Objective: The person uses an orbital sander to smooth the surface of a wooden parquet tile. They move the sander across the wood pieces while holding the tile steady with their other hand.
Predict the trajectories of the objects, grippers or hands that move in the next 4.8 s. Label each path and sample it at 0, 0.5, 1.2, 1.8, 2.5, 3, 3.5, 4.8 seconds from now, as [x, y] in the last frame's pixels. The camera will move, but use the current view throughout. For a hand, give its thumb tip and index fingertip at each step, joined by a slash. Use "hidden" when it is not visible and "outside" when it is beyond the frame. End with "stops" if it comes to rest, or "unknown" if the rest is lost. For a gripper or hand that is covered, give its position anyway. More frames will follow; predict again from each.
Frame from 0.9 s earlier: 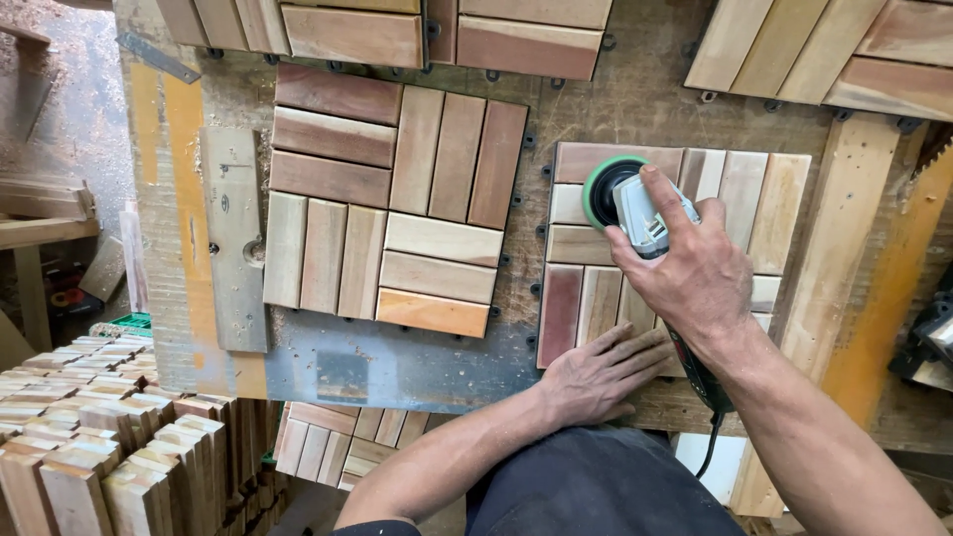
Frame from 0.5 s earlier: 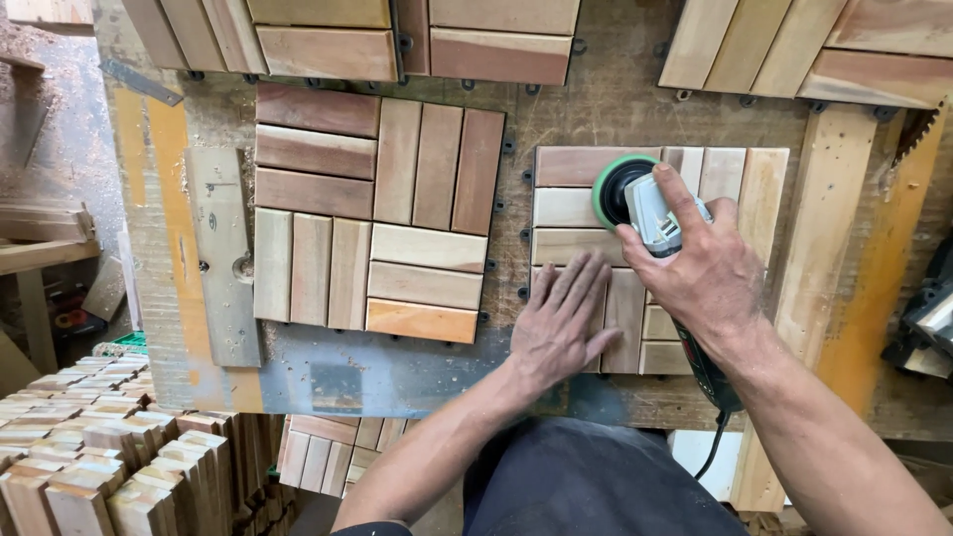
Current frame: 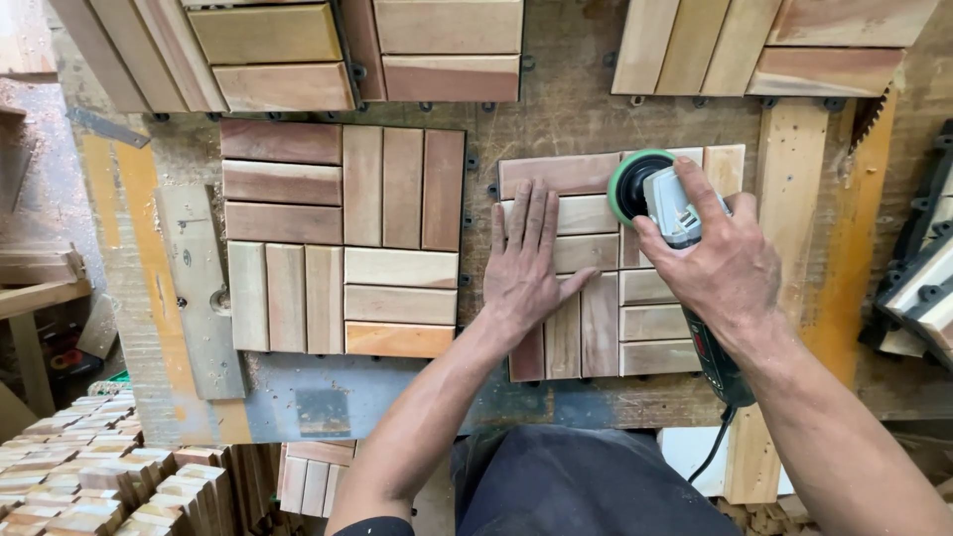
orbital sander with green pad: [677, 231] [765, 235] [742, 326] [752, 306] [735, 215] [615, 212] [551, 212] [756, 211]
left hand: [598, 271]/[553, 193] [633, 251]/[594, 157] [645, 309]/[647, 218] [582, 267]/[539, 188] [606, 345]/[578, 265] [607, 378]/[594, 298] [602, 390]/[602, 328] [603, 207]/[580, 144]
right hand: [638, 221]/[683, 162] [726, 216]/[784, 159] [699, 327]/[755, 267] [710, 303]/[766, 244] [697, 196]/[751, 136] [576, 204]/[612, 144] [513, 210]/[535, 146] [716, 192]/[774, 135]

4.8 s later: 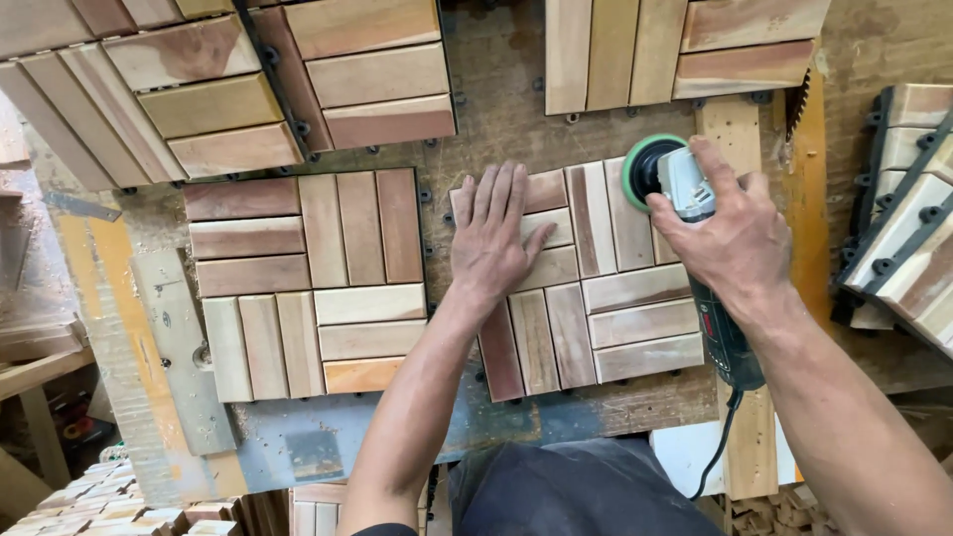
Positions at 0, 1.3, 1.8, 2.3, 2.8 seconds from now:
orbital sander with green pad: [692, 211] [625, 376] [725, 374] [725, 392] [771, 410]
wooden parquet tile with dark red corner slat: [578, 277] [575, 278] [574, 282] [576, 290] [581, 302]
left hand: [555, 224]/[522, 169] [520, 243]/[481, 177] [517, 399]/[507, 288] [544, 310]/[494, 231] [558, 280]/[478, 219]
right hand: [651, 198]/[698, 137] [596, 389]/[608, 334] [686, 375]/[731, 317] [687, 396]/[729, 331] [731, 408]/[794, 350]

